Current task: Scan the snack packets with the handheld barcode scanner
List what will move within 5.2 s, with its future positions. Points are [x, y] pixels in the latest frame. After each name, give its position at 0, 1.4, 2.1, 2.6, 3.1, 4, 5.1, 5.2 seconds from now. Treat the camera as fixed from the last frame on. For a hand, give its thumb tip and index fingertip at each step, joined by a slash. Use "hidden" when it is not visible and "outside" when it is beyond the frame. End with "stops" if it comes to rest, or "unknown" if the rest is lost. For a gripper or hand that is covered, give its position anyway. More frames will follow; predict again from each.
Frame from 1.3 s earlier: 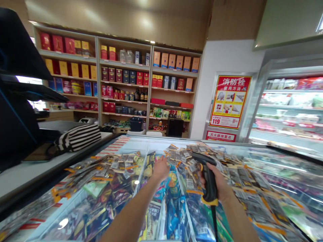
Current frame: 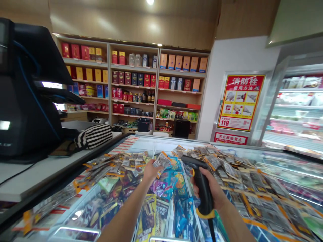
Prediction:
black and yellow barcode scanner: [201, 184] [205, 182] [217, 178] [217, 179] [202, 188] [211, 181] [219, 185] [218, 186]
clear snack packet with orange edge: [161, 161] [130, 160] hidden hidden hidden hidden hidden hidden
clear snack packet with orange edge: hidden hidden [171, 154] [167, 153] [162, 151] [132, 155] hidden hidden
left hand: [160, 168]/[157, 164] [142, 165]/[142, 161] [171, 156]/[167, 152] unknown
right hand: [199, 169]/[193, 173] [203, 169]/[197, 172] [215, 167]/[209, 169] [216, 166]/[209, 169] [199, 170]/[193, 176] [209, 169]/[202, 172] [217, 172]/[210, 176] [216, 172]/[210, 176]

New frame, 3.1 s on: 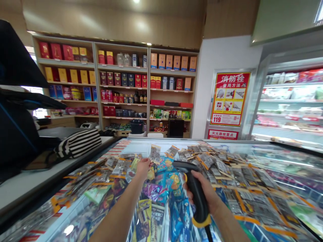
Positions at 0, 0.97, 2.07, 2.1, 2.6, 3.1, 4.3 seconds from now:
black and yellow barcode scanner: [195, 190] [204, 182] [212, 185] [212, 186] [198, 191] [194, 193] [226, 186]
clear snack packet with orange edge: [155, 154] [122, 161] hidden hidden hidden hidden hidden
clear snack packet with orange edge: hidden hidden [177, 161] [176, 163] [159, 164] [160, 164] [125, 171]
left hand: [152, 158]/[151, 158] [118, 157]/[114, 158] [175, 167]/[173, 158] [174, 169]/[172, 160] [165, 169]/[161, 168] [155, 169]/[154, 164] [154, 165]/[151, 158]
right hand: [191, 171]/[185, 179] [201, 170]/[195, 174] [210, 172]/[203, 176] [209, 172]/[203, 176] [195, 175]/[189, 179] [192, 175]/[184, 181] [223, 173]/[219, 177]

